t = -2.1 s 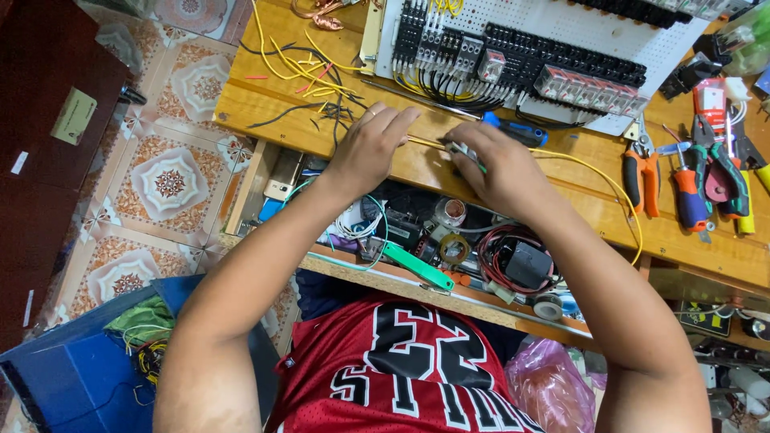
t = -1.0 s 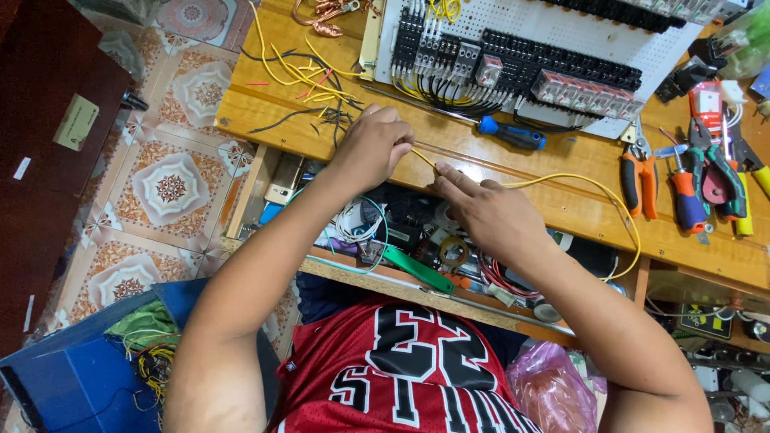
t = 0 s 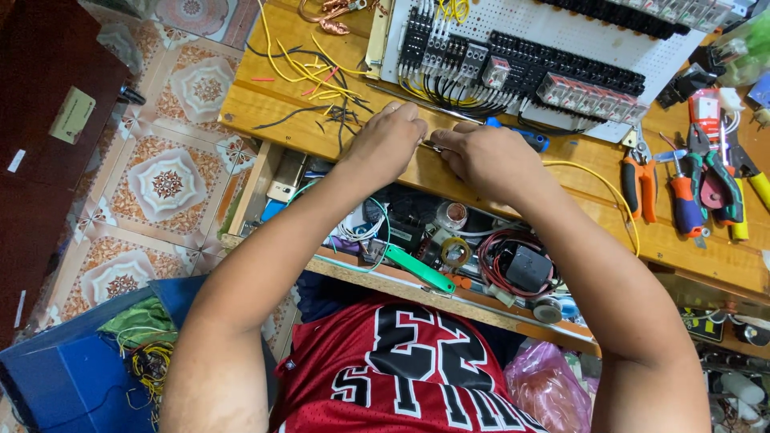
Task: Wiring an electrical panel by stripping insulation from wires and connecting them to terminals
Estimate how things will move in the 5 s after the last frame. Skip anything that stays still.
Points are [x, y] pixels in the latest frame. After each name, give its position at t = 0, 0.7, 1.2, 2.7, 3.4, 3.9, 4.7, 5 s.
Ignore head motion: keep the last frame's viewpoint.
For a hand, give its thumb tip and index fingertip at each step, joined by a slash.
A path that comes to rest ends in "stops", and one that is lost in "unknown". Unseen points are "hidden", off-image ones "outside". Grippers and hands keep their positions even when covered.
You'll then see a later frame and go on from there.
long yellow wire: [559, 164] [562, 162] [560, 157] [647, 194] [642, 187] [647, 246] [629, 247] [625, 224]
silver utility knife: [448, 152] [446, 148] hidden [518, 195] stops
left hand: [418, 139]/[411, 141] [417, 139]/[414, 139] [420, 132]/[417, 135] [517, 153]/[508, 152] [543, 172]/[547, 164] [524, 160]/[527, 156] [513, 139]/[501, 143] [518, 154]/[512, 164]
right hand: [447, 155]/[435, 142] [443, 156]/[437, 145] [455, 161]/[441, 144] [531, 151]/[535, 138] [554, 152]/[551, 147] [536, 162]/[537, 153] [535, 179]/[528, 186] [550, 155]/[552, 153]

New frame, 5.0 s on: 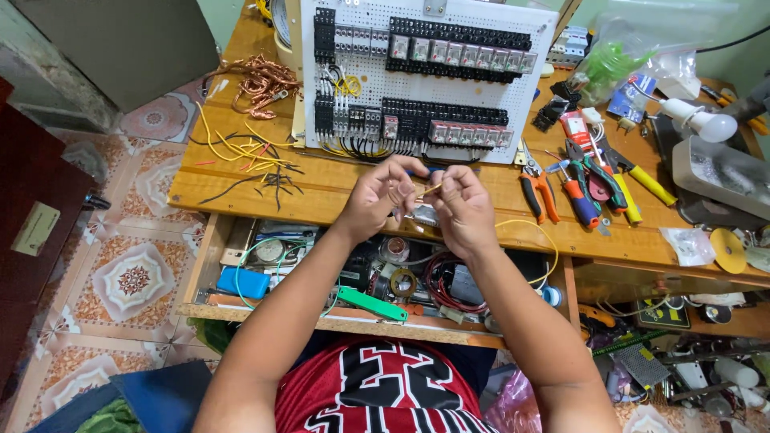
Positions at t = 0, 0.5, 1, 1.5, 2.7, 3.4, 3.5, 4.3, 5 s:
long yellow wire: [511, 221] [516, 234] [466, 261] [394, 266] [437, 262] [465, 256] [469, 256] [476, 196] [450, 188]
left hand: [411, 182]/[411, 190] [418, 190]/[409, 201] [406, 168]/[405, 178] [285, 207]/[296, 216] [327, 191]/[324, 200] [372, 202]/[372, 177] [389, 227]/[389, 186] [343, 168]/[344, 172] [347, 190]/[342, 191]
right hand: [444, 180]/[447, 178] [443, 184]/[461, 188] [490, 159]/[507, 164] [346, 164]/[347, 156] [418, 210]/[420, 212] [436, 194]/[438, 194] [441, 189]/[443, 191] [489, 202]/[487, 199] [464, 219]/[455, 196]

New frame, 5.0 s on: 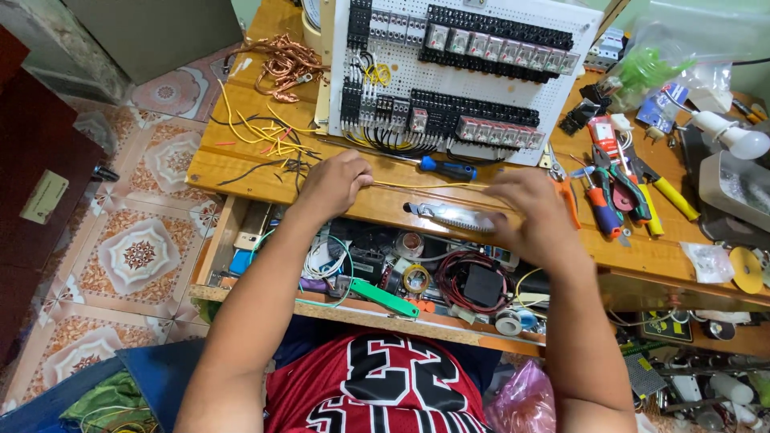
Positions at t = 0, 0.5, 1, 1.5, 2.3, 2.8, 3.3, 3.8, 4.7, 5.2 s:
long yellow wire: [475, 185] [510, 190] [502, 191] [503, 196] [493, 199] [491, 199] [496, 198] stops
silver utility knife: [457, 216] [438, 211] [407, 202] [405, 200] hidden hidden hidden hidden [425, 214] [427, 220]
left hand: [370, 179]/[365, 180] [371, 180]/[367, 181] [372, 180]/[366, 181] [368, 176]/[364, 178] [357, 172]/[359, 176] [354, 176]/[354, 179] [350, 177]/[356, 181] [349, 185]/[354, 181] [351, 175]/[356, 182] [346, 176]/[354, 183]
right hand: [490, 218]/[484, 194] [435, 220]/[432, 197] [406, 208]/[401, 191] [404, 208]/[402, 191] [400, 193]/[388, 178] [390, 191]/[380, 181] [385, 189]/[377, 180] [384, 189]/[370, 180] [385, 194]/[372, 182] [388, 194]/[374, 181]

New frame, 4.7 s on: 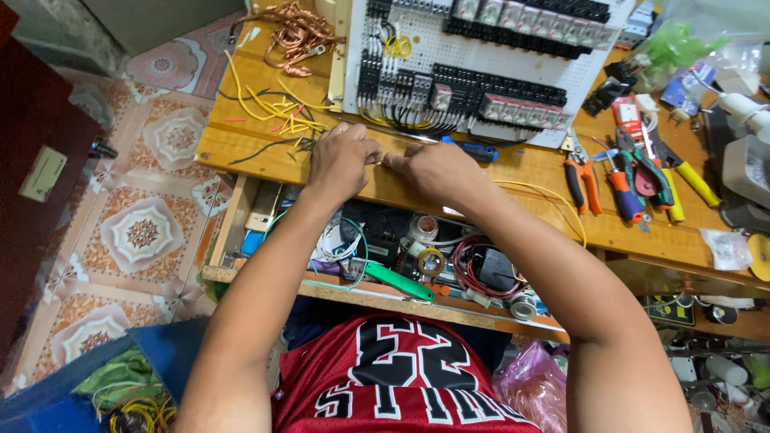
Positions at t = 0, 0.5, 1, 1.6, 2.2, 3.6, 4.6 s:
silver utility knife: [448, 200] [449, 206] [448, 207] [462, 203] [458, 207] hidden [431, 170]
left hand: [368, 157]/[373, 165] [363, 158]/[372, 166] [370, 155]/[372, 165] [382, 167]/[379, 163] [384, 159]/[379, 162] stops
right hand: [405, 178]/[391, 165] [407, 178]/[393, 164] [408, 174]/[394, 164] [408, 169]/[394, 159] [405, 172]/[396, 164] [417, 177]/[402, 166] [416, 169]/[406, 154]

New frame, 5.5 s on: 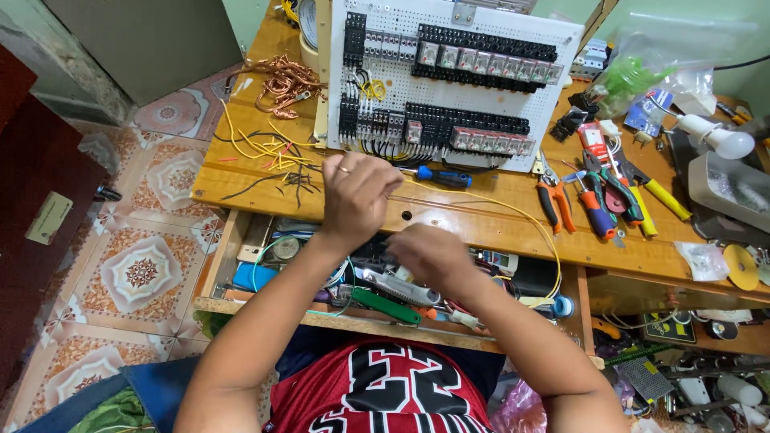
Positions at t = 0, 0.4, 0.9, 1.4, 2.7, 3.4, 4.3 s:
long yellow wire: [505, 204] [533, 217] [531, 212] [540, 219] [538, 222] [530, 219] [523, 219]
left hand: [404, 178]/[400, 180] [445, 198]/[441, 193] [439, 204]/[441, 203] [446, 222]/[454, 228] [394, 173]/[399, 182] [429, 191]/[444, 177] [391, 192]/[389, 191]
right hand: [394, 255]/[386, 238] [446, 200]/[443, 197] [440, 203]/[441, 201] [471, 184]/[468, 194] [454, 189]/[451, 193] [427, 204]/[429, 207] [435, 200]/[435, 195]

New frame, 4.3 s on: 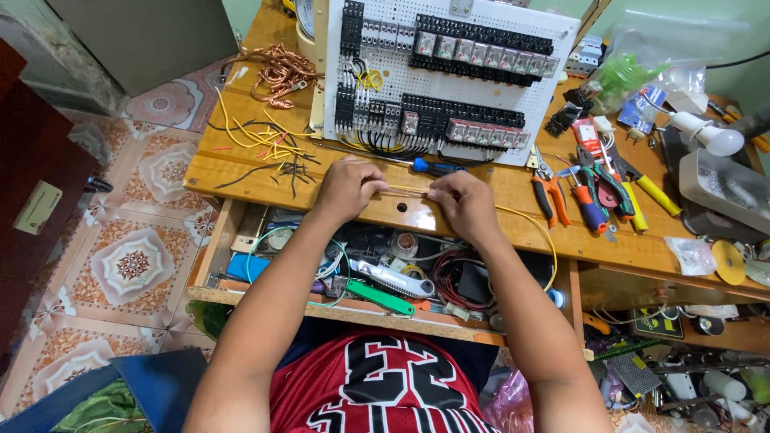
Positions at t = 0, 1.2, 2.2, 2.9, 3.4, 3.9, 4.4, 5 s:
long yellow wire: [517, 212] [503, 207] [510, 208] [496, 202] stops
silver utility knife: [395, 279] [377, 275] [422, 199] [436, 196] stops
left hand: [387, 183]/[385, 182] [379, 182]/[379, 181] [374, 184]/[376, 188] [372, 186]/[376, 187] [369, 182]/[370, 186] stops
right hand: [431, 192]/[431, 187] [384, 291]/[382, 263] [413, 202]/[400, 187] [401, 195]/[392, 187] [394, 198]/[394, 192] [391, 192]/[392, 192] [394, 198]/[391, 190] [398, 196]/[394, 193]

